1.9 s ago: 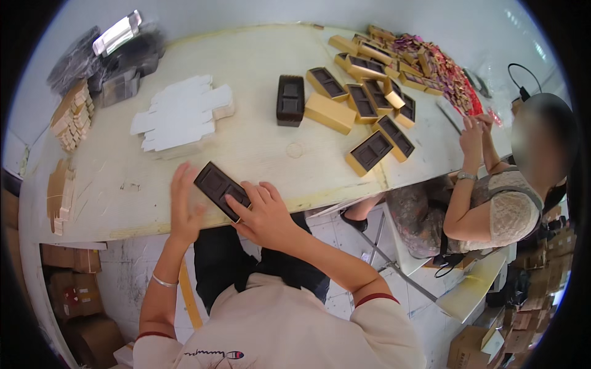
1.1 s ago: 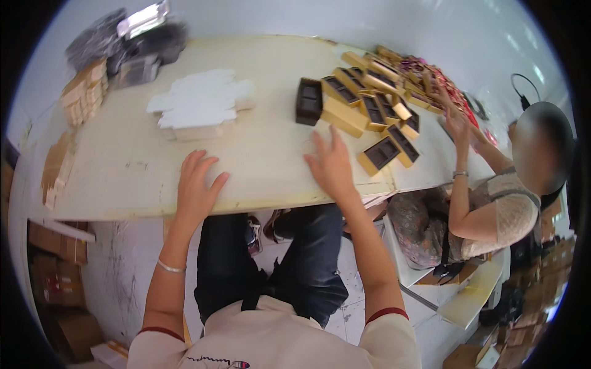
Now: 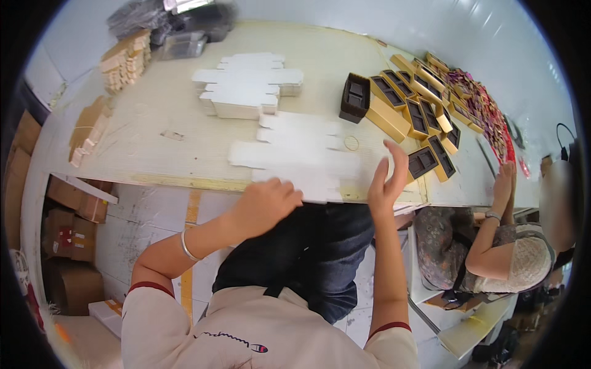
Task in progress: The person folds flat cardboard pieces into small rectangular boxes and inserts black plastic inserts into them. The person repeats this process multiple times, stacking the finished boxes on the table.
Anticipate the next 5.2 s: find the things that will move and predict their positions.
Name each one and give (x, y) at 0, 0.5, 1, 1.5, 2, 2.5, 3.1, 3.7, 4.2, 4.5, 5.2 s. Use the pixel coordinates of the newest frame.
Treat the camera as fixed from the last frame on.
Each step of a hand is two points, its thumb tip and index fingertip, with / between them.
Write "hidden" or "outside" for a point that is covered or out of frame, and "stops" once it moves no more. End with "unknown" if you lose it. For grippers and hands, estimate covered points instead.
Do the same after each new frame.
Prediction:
gold and white cardboard box: (297, 157) (291, 167) (290, 165) (274, 177) (285, 177) (284, 175) (286, 170) (288, 169) (287, 167) (289, 163) (295, 169)
left hand: (290, 204)/(295, 200) (285, 206)/(286, 192) (280, 189)/(271, 183) (253, 182)/(256, 168) (281, 153)/(295, 147) (280, 167)/(286, 161) (281, 192)/(279, 175) (279, 200)/(281, 187) (283, 197)/(282, 190) (281, 190)/(286, 175) (267, 197)/(270, 187)
right hand: (378, 159)/(387, 142) (308, 206)/(307, 187) (302, 184)/(309, 183) (270, 235)/(265, 207) (307, 206)/(302, 189) (292, 198)/(290, 190) (296, 198)/(288, 177) (288, 198)/(298, 194) (298, 216)/(288, 196) (294, 191)/(298, 183) (295, 200)/(293, 186)

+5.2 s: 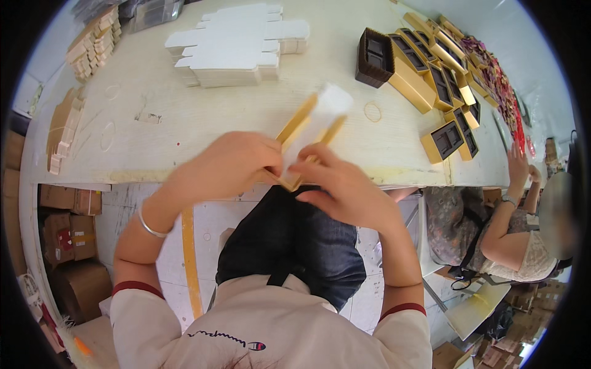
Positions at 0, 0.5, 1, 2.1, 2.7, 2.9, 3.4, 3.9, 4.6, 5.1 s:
gold and white cardboard box: (305, 148) (270, 148) (275, 140) (276, 136) (273, 147) (266, 140) (264, 150) (265, 145) (292, 161) (278, 152)
black plastic insert: (376, 54) (376, 54) (376, 54) (376, 54) (376, 54) (376, 54) (376, 54) (392, 42) (299, 145) (283, 137)
left hand: (271, 184)/(274, 171) (261, 195)/(264, 174) (273, 187)/(267, 179) (274, 172)/(271, 163) (246, 191)/(241, 177) (254, 179)/(260, 151) (254, 180)/(272, 132) (252, 177)/(247, 115) (259, 168)/(270, 109) (287, 183)/(288, 114)
right hand: (306, 186)/(304, 169) (314, 192)/(301, 162) (290, 177)/(296, 172) (293, 177)/(290, 159) (314, 162)/(295, 139) (309, 164)/(301, 151) (299, 154)/(297, 120) (385, 70)/(394, 69) (348, 139)/(333, 155) (316, 172)/(292, 143)

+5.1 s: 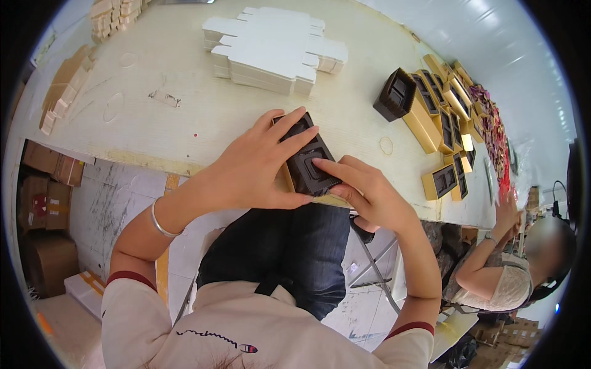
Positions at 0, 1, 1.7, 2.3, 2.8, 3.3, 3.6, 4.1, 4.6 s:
gold and white cardboard box: (295, 166) (290, 155) (287, 166) (464, 97) (452, 92) stops
black plastic insert: (306, 153) (296, 151) (290, 163) (468, 95) (454, 90) stops
gold and white cardboard box: (273, 43) (273, 43) (273, 43) (273, 43) (277, 39) (305, 164) (303, 153) (297, 155) (298, 159)
left hand: (299, 198)/(315, 132) (274, 203)/(311, 139) (277, 177)/(287, 132) (266, 132)/(271, 99) (251, 66)/(253, 52) (279, 214)/(292, 204) (286, 189)/(298, 174) (284, 187)/(276, 180) (277, 197)/(277, 150)
right hand: (331, 192)/(316, 161) (317, 196)/(302, 168) (282, 205)/(296, 173) (466, 136)/(484, 114) (397, 192)/(408, 174) (319, 222)/(322, 208) (317, 203)/(325, 178) (320, 186)/(321, 180) (270, 228)/(271, 206)

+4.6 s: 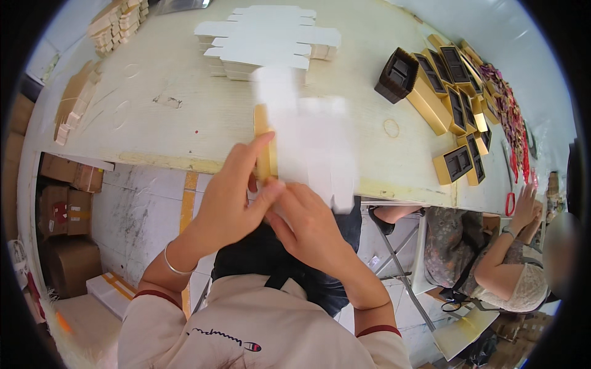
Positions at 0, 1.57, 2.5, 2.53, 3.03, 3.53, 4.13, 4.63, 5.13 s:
gold and white cardboard box: (294, 148) (316, 151) (317, 166) (318, 165) (320, 158) (320, 155) (314, 154) (317, 149) (317, 157)
left hand: (274, 186)/(271, 140) (291, 169)/(287, 160) (294, 210)/(293, 186) (293, 210)/(292, 187) (299, 202)/(305, 195) (303, 201)/(308, 197) (300, 202)/(311, 187) (304, 195)/(306, 183) (277, 172)/(290, 162)
right hand: (271, 218)/(269, 196) (325, 169)/(325, 147) (313, 211)/(321, 188) (310, 213)/(319, 191) (312, 198)/(319, 194) (308, 212)/(311, 178) (318, 199)/(322, 195) (312, 200)/(317, 182) (344, 178)/(343, 162)

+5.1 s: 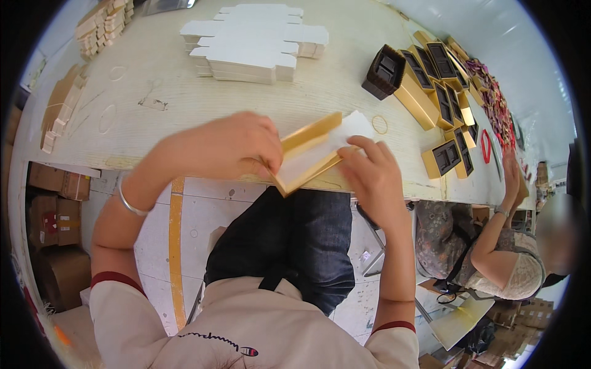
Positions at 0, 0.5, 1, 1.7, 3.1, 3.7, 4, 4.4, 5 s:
gold and white cardboard box: (307, 155) (294, 152) (295, 143) (290, 142) (294, 143) (312, 162) (305, 159) (295, 149) (291, 148)
black plastic insert: (386, 69) (386, 69) (386, 69) (386, 69) (399, 55) (326, 151) (307, 151) (297, 143) (294, 144)
left hand: (268, 172)/(281, 161) (270, 200)/(279, 170) (290, 184)/(291, 177) (289, 169)/(290, 148) (271, 167)/(293, 109) (270, 175)/(290, 112) (269, 175)/(292, 115) (297, 181)/(301, 123) (279, 181)/(294, 127)
right hand: (335, 176)/(334, 160) (340, 188)/(323, 165) (305, 188)/(309, 177) (302, 173)/(314, 159) (391, 84)/(402, 76) (363, 155)/(356, 125) (332, 181)/(325, 139) (324, 174)/(315, 148) (293, 190)/(301, 150)

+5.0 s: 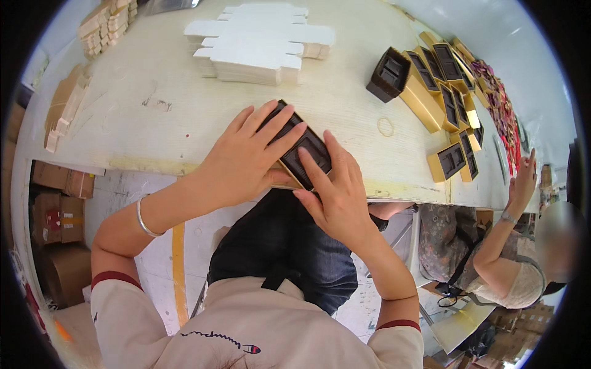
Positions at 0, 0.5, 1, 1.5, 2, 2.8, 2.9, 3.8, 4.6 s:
gold and white cardboard box: (295, 149) (276, 177) (450, 84) stops
black plastic insert: (297, 145) (278, 173) (454, 80) stops
gold and white cardboard box: (258, 36) (258, 36) (258, 36) (257, 38) (289, 137) (293, 156) (281, 172) (279, 170) (301, 163)
left hand: (282, 183)/(298, 128) (265, 201)/(285, 142) (239, 79)/(247, 41) (223, 42)/(234, 30) (285, 172)/(294, 157) (281, 182)/(271, 163) (270, 185)/(262, 170) (271, 153)/(278, 150) (256, 210)/(283, 173)
right hand: (296, 192)/(305, 152) (305, 204)/(296, 172) (466, 102)/(480, 74) (378, 161)/(392, 127) (322, 191)/(326, 167) (296, 186)/(295, 175) (284, 209)/(277, 184) (291, 206)/(291, 194) (311, 180)/(311, 168)

